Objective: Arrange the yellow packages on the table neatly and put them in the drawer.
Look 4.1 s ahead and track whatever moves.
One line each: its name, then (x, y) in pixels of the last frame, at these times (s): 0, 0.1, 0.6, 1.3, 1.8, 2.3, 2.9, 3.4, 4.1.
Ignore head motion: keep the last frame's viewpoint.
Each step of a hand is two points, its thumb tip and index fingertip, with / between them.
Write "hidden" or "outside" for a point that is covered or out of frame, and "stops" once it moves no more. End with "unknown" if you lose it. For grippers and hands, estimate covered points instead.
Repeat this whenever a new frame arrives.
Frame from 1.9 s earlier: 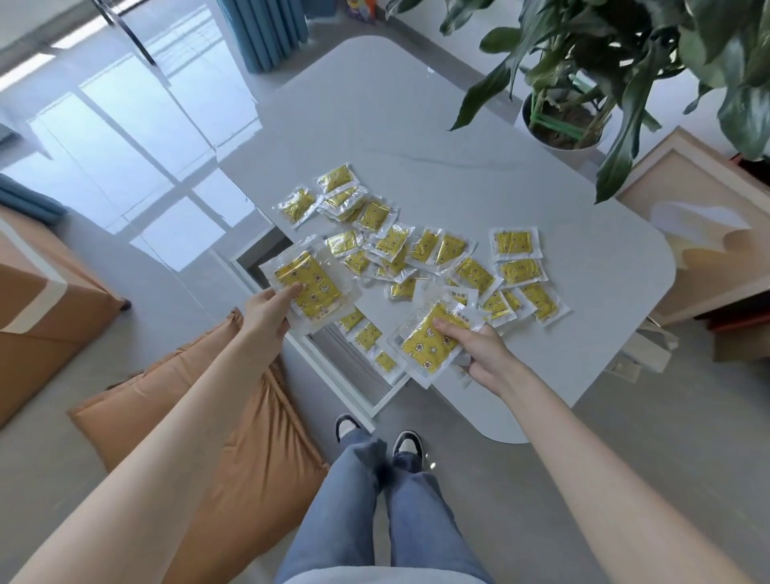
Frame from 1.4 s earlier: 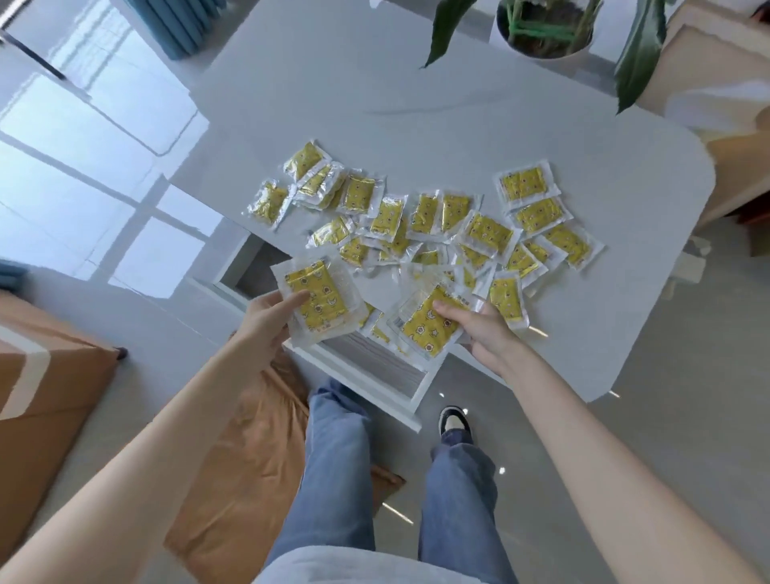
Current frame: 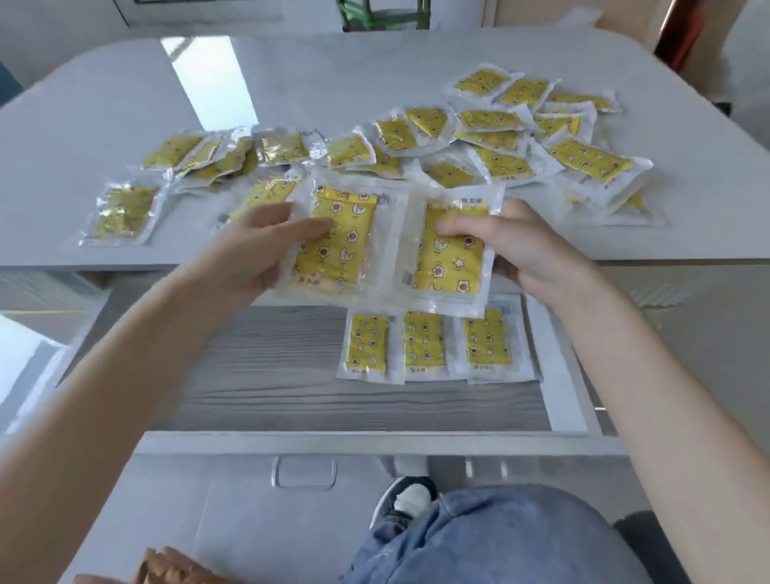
pair of yellow packets: (336, 238) (315, 265) (265, 344) (276, 336) (267, 342) (254, 352) stops
small bunch of yellow packets: (450, 248) (439, 273) (392, 335) (362, 345) (363, 356) (387, 339) (378, 344) stops
left hand: (334, 223)/(338, 223) (310, 250)/(323, 249) (250, 345)/(258, 348) (271, 332)/(248, 316) (230, 328)/(209, 306) (273, 408)/(310, 324) (295, 394)/(314, 329) (302, 381)/(318, 322) (232, 391)/(277, 332)
right hand: (423, 225)/(441, 219) (413, 259)/(424, 252) (368, 343)/(378, 321) (337, 331)/(360, 319) (346, 346)/(359, 338) (356, 325)/(387, 306) (360, 395)/(337, 328) (354, 394)/(343, 321) (312, 388)/(290, 344)

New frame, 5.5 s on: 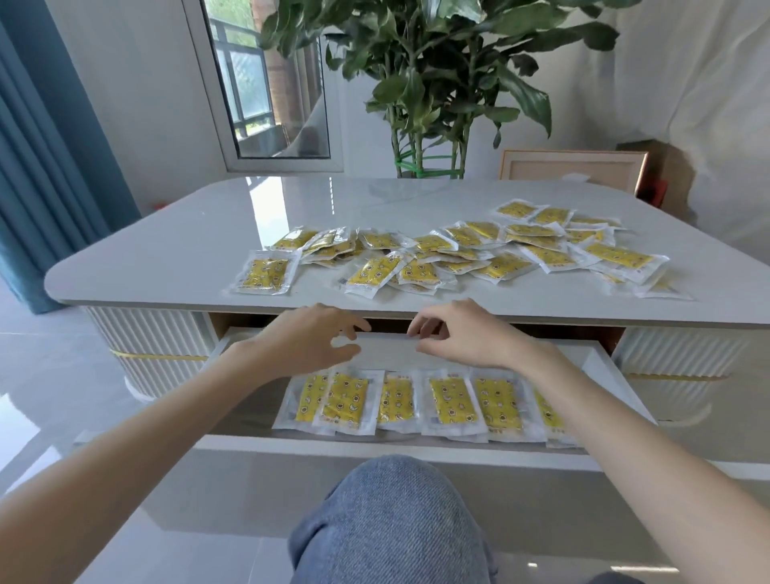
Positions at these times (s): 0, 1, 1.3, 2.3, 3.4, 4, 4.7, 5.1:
yellow packet in clear wrapper: (266, 273) (272, 271) (272, 282) (289, 225) (299, 238) (298, 240) (284, 235) (254, 322)
yellow packet in clear wrapper: (295, 240) (295, 240) (295, 240) hidden (298, 243) (297, 245) (291, 240) (263, 325)
yellow packet in clear wrapper: (374, 271) (360, 282) (368, 283) (359, 284) (383, 234) (381, 224) (387, 182) (361, 303)
yellow packet in clear wrapper: (380, 241) (380, 241) (380, 241) (380, 241) (384, 241) (383, 239) (381, 202) (371, 333)
left hand: (363, 343)/(374, 322) (299, 269)/(267, 239) (303, 280)/(261, 239) (305, 212)/(291, 221) (319, 225)/(294, 244) (317, 231)/(298, 235) (283, 212)/(284, 220) (275, 307)/(263, 310)
right hand: (414, 343)/(407, 337) (339, 288)/(335, 282) (349, 292)/(358, 290) (339, 299)/(364, 245) (377, 233)/(398, 230) (369, 234)/(393, 211) (387, 189)/(392, 181) (364, 308)/(379, 288)

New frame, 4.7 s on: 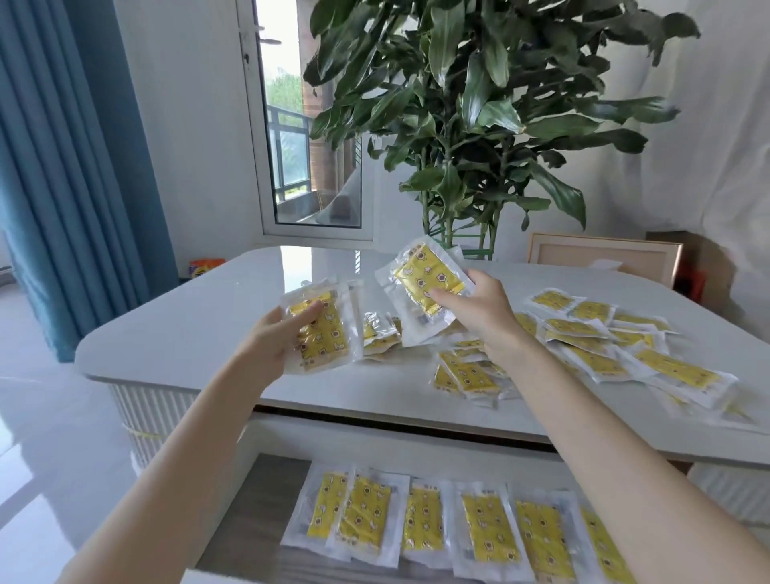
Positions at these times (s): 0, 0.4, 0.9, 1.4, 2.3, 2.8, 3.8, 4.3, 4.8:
yellow packet in clear wrapper: (320, 329) (282, 439) (272, 492) (273, 488) (269, 506) (271, 495) stops
yellow packet in clear wrapper: (325, 331) (289, 440) (275, 494) (276, 490) (272, 508) hidden hidden hidden hidden
yellow packet in clear wrapper: (427, 278) (392, 400) (384, 484) (377, 485) (383, 481) (381, 466) (383, 468) (433, 506) (438, 507)
yellow packet in clear wrapper: (423, 303) (404, 444) (381, 524) (373, 524) (375, 520) (364, 502) (352, 500) (328, 496) (331, 504)
left hand: (321, 306)/(321, 310) (306, 423)/(291, 418) (288, 475)/(277, 459) (287, 467)/(275, 448) (262, 558)/(311, 468) (325, 501)/(333, 485) (340, 499)/(345, 503) (310, 511)/(302, 505) (342, 564)/(382, 483)
right hand: (430, 291)/(435, 282) (401, 426)/(416, 395) (386, 505)/(395, 494) (377, 494)/(379, 488) (386, 489)/(388, 478) (388, 482)/(382, 475) (392, 490)/(392, 477) (454, 517)/(449, 519) (476, 526)/(471, 531)

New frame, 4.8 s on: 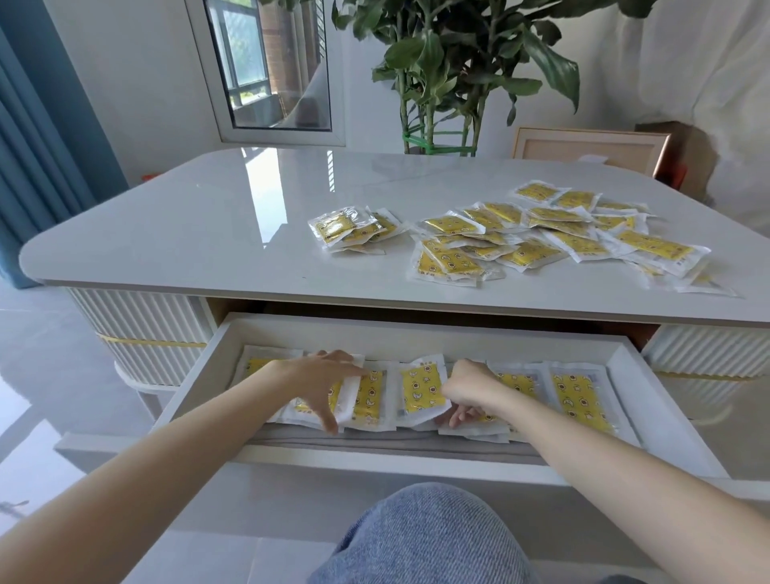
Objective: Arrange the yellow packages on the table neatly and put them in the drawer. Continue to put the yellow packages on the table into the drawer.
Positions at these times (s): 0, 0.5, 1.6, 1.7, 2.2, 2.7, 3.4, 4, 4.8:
stack of yellow packets: (350, 228) (350, 228) (350, 228) (350, 228) (350, 228) (353, 230) (381, 204) (418, 190) (514, 383)
yellow packet in clear wrapper: hidden hidden hidden hidden (353, 239) (353, 239) (352, 227) (356, 201) (414, 390)
left hand: (336, 433)/(369, 368) (334, 431)/(366, 361) (367, 217)/(336, 200) (366, 210)/(332, 202) (341, 220)/(324, 197) (329, 222)/(329, 194) (341, 207)/(339, 202) (354, 202)/(354, 210) (413, 384)/(411, 385)
right hand: (458, 394)/(453, 400) (432, 390)/(446, 405) (434, 221)/(427, 216) (424, 212)/(416, 205) (367, 213)/(377, 200) (351, 214)/(371, 214) (388, 196)/(395, 191) (430, 188)/(438, 180) (520, 376)/(522, 378)

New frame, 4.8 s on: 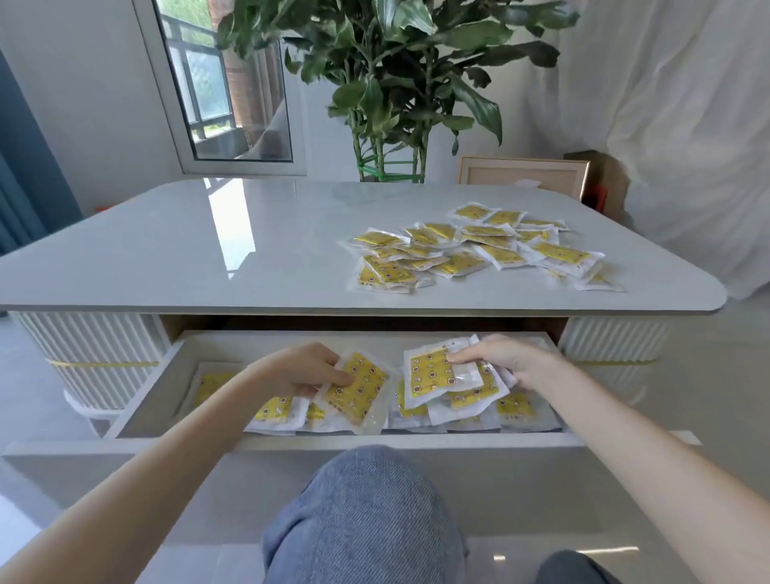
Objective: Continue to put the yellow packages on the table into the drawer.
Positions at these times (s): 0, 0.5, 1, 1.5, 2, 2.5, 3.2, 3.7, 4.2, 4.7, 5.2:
stack of yellow packets: (445, 376) (465, 390) (471, 392) (494, 395) (496, 402) (489, 404) (478, 396) stops
yellow packet in clear wrapper: (356, 388) (390, 393) (391, 404) (392, 396) stops
yellow packet in clear wrapper: (473, 385) (490, 399) (496, 392) (511, 394) (509, 404) (502, 405) (469, 345) (326, 388) (327, 400) stops
left hand: (354, 381)/(354, 384) (387, 386)/(379, 376) (424, 387)/(426, 357) (475, 434)/(480, 377) (480, 432)/(480, 377) (470, 431)/(474, 374) (458, 351)/(456, 351) (311, 393)/(302, 395) (320, 398)/(291, 375) (407, 409)/(412, 360) (412, 427)/(433, 372)
right hand: (448, 368)/(450, 370) (458, 370)/(474, 362) (468, 354)/(507, 351) (502, 355)/(522, 355) (537, 372)/(534, 370) (532, 366)/(528, 368) (497, 305)/(494, 306) (380, 359)/(374, 360) (410, 360)/(403, 362) (519, 386)/(505, 378) (525, 392)/(495, 367)

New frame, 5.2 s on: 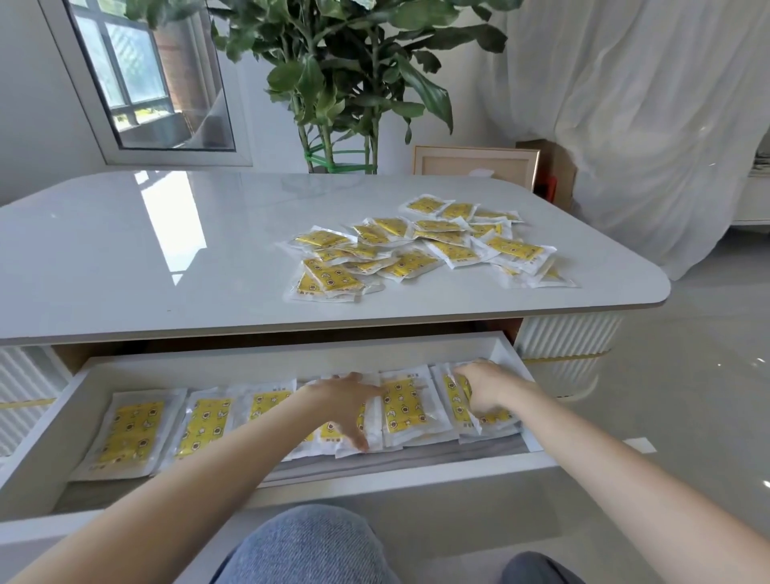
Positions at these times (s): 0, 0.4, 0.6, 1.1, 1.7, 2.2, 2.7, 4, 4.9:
yellow packet in clear wrapper: (322, 238) (322, 238) (322, 238) (322, 238) (325, 235) (325, 229) (283, 188) (189, 266) (199, 272)
small bunch of yellow packets: (355, 256) (355, 256) (355, 256) (355, 256) (342, 252) (345, 230) (334, 181) (274, 271) (273, 273)
left hand: (366, 447)/(387, 382) (374, 374)/(377, 342) (360, 331)/(364, 310) (293, 260)/(292, 235) (305, 253)/(322, 216) (301, 221)/(318, 213) (275, 176)/(275, 191) (164, 259)/(173, 253) (177, 267)/(188, 270)
right hand: (483, 398)/(452, 371) (442, 346)/(432, 329) (443, 304)/(429, 295) (379, 262)/(368, 239) (356, 261)/(341, 233) (358, 237)/(343, 220) (353, 182)/(368, 203) (271, 309)/(278, 255) (272, 260)/(307, 241)

